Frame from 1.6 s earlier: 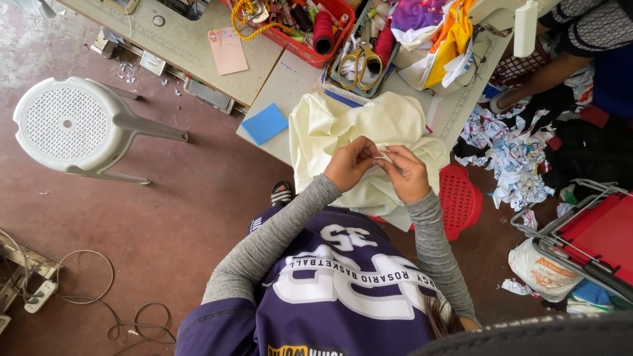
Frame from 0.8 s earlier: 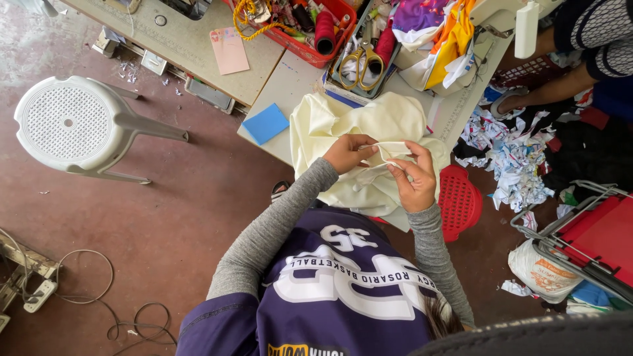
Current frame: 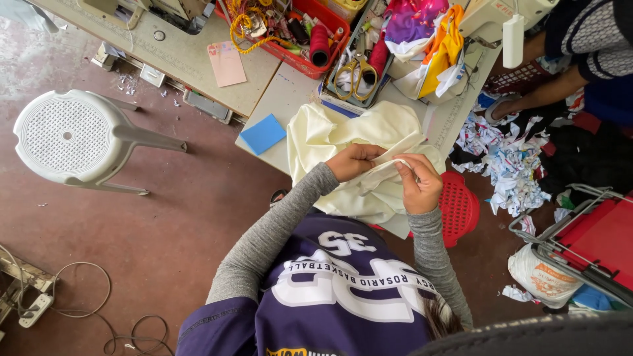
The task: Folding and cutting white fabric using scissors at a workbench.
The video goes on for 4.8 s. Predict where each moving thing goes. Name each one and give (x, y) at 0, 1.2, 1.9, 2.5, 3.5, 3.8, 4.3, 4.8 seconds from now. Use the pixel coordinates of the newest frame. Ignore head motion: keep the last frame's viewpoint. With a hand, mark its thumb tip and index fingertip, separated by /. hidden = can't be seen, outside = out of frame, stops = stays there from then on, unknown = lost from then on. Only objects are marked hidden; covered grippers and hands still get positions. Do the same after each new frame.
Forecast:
left hand: (375, 166)/(395, 159) (373, 175)/(374, 155) (376, 175)/(373, 167) (373, 179)/(370, 171) (367, 167)/(374, 151) (382, 184)/(386, 168) (381, 166)/(383, 165) (361, 138)/(364, 143)
right hand: (397, 161)/(395, 159) (394, 174)/(402, 176) (383, 169)/(398, 166) (391, 161)/(397, 161) (389, 168)/(394, 165) (392, 159)/(396, 157) (389, 155)/(396, 146) (381, 173)/(387, 168)

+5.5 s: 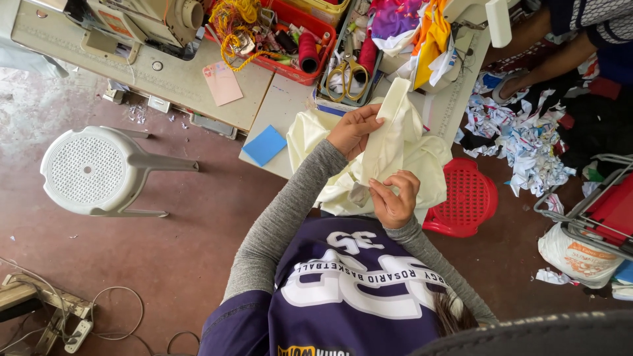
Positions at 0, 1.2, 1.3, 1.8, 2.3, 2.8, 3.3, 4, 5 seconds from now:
cream-white fabric garment: (374, 153) (359, 157) (359, 157) (357, 156) (357, 158) (356, 162) (353, 162) (225, 225) (366, 113)
gold-handled scissors: (348, 74) (348, 74) (348, 74) (348, 74) (348, 74) (348, 74) (348, 74) (359, 64) (474, 119)
left hand: (384, 119)/(391, 107) (373, 153)/(385, 151) (384, 163)/(392, 152) (379, 183)/(386, 171) (377, 179)/(378, 169) (374, 172)/(372, 161) (386, 182)/(388, 171) (320, 161)/(325, 148) (393, 117)/(391, 107)
right hand: (371, 182)/(370, 180) (394, 161)/(401, 160) (397, 158)/(405, 157) (393, 173)/(417, 149) (395, 170)/(403, 149) (391, 154)/(395, 149) (375, 106)/(377, 113) (362, 75)/(365, 61) (442, 118)/(454, 105)

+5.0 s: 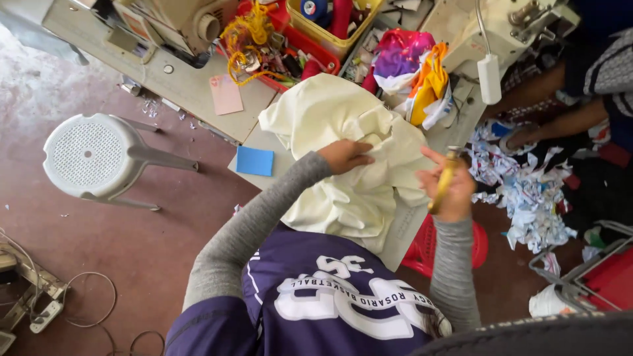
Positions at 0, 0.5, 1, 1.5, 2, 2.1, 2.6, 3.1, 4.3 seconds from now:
cream-white fabric garment: (348, 153) (339, 156) (338, 143) (338, 151) (342, 158) (340, 156) (341, 150) (343, 152) (337, 149)
gold-handled scissors: (445, 178) (404, 140) (356, 183) (345, 173) (317, 122) (319, 113) (359, 220) (346, 219) (343, 189)
left hand: (372, 161)/(373, 151) (341, 156)/(344, 148) (315, 158)/(319, 146) (312, 155)/(325, 164) (323, 184)/(325, 178) (325, 183)/(326, 177) (330, 178)/(327, 173) (327, 181)/(322, 177) (333, 161)/(329, 152)
right hand: (416, 171)/(428, 161) (365, 163)/(389, 159) (347, 173)/(353, 172) (339, 178)/(354, 177) (331, 136)/(336, 131) (333, 132)/(336, 125) (357, 236)/(356, 238) (342, 227)/(343, 237) (344, 198)/(336, 201)

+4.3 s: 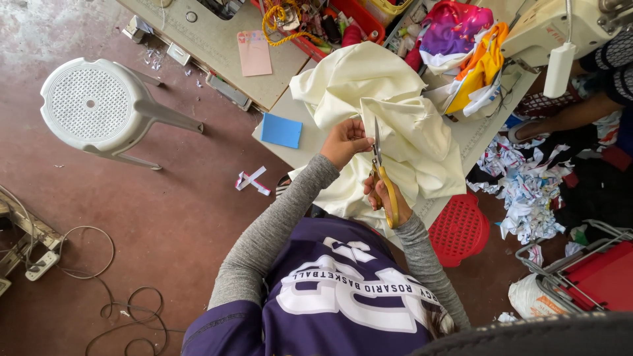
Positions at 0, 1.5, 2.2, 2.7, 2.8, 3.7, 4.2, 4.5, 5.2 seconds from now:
cream-white fabric garment: (378, 127) (376, 126) (375, 127) (374, 133) (374, 133) (373, 126) (361, 132) (361, 133) (372, 134)
gold-handled scissors: (381, 170) (377, 175) (376, 176) (410, 200) (437, 191) (369, 187) (458, 145) (440, 123) (386, 185)
left hand: (373, 140)/(368, 129) (370, 146)/(365, 135) (369, 146)/(365, 136) (351, 148)/(334, 118) (350, 153)/(337, 118) (367, 151)/(365, 148) (388, 143)/(384, 146) (387, 145)/(380, 151) (346, 124)/(333, 111)
right hand: (379, 179)/(366, 181) (374, 188)/(365, 188) (373, 188)/(367, 194) (408, 201)/(404, 211) (410, 198)/(422, 189) (365, 170)/(365, 165) (404, 133)/(428, 138) (387, 136)/(417, 132) (381, 158)/(385, 176)

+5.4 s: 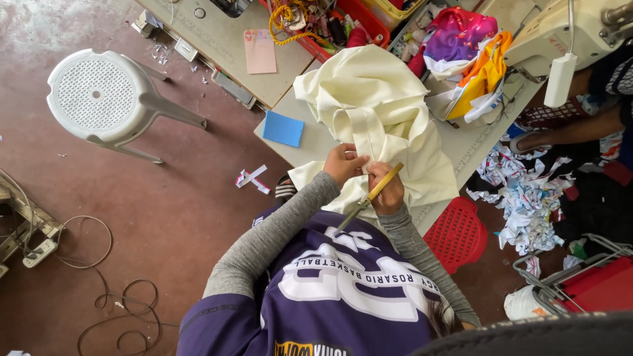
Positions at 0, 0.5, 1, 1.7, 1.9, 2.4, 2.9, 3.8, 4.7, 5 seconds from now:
gold-handled scissors: (373, 195) (403, 172) (401, 173) (386, 194) (384, 192) (383, 190) (382, 190) (407, 165) (468, 74) (428, 78)
left hand: (367, 157)/(359, 148) (368, 155)/(362, 150) (367, 153)/(354, 145) (371, 157)/(360, 145) (368, 160)/(357, 143) (368, 160)/(357, 142) (368, 161)/(357, 142) (379, 141)/(382, 141) (363, 172)/(371, 164) (388, 134)/(388, 135)
right hand: (367, 167)/(370, 183) (368, 165)/(387, 177) (378, 172)/(393, 178) (379, 194)/(376, 212) (376, 193)/(376, 211) (372, 192)/(376, 206) (371, 193)/(379, 206) (365, 161)/(399, 142) (439, 87)/(464, 83) (408, 93)/(433, 89)

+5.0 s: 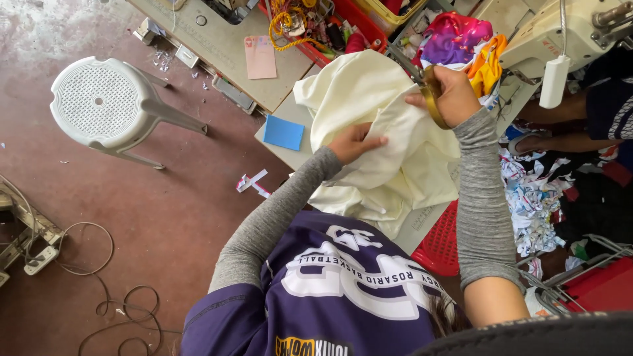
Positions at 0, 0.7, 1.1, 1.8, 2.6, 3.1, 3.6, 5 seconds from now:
gold-handled scissors: (423, 84) (420, 139) (429, 133) (400, 202) (393, 208) (392, 203) (385, 204) (435, 173)
left hand: (386, 139)/(386, 140) (387, 135)/(388, 144) (381, 132)/(378, 135) (379, 150)/(380, 152) (382, 157)/(382, 158) (383, 151)/(382, 153) (380, 150)/(379, 154) (396, 172)/(396, 173)
right hand: (405, 98)/(428, 94) (386, 144)/(410, 146) (404, 134)/(426, 136) (394, 202)/(383, 213) (393, 206)/(381, 227) (388, 205)/(379, 223) (373, 208)/(375, 229) (414, 167)/(428, 157)

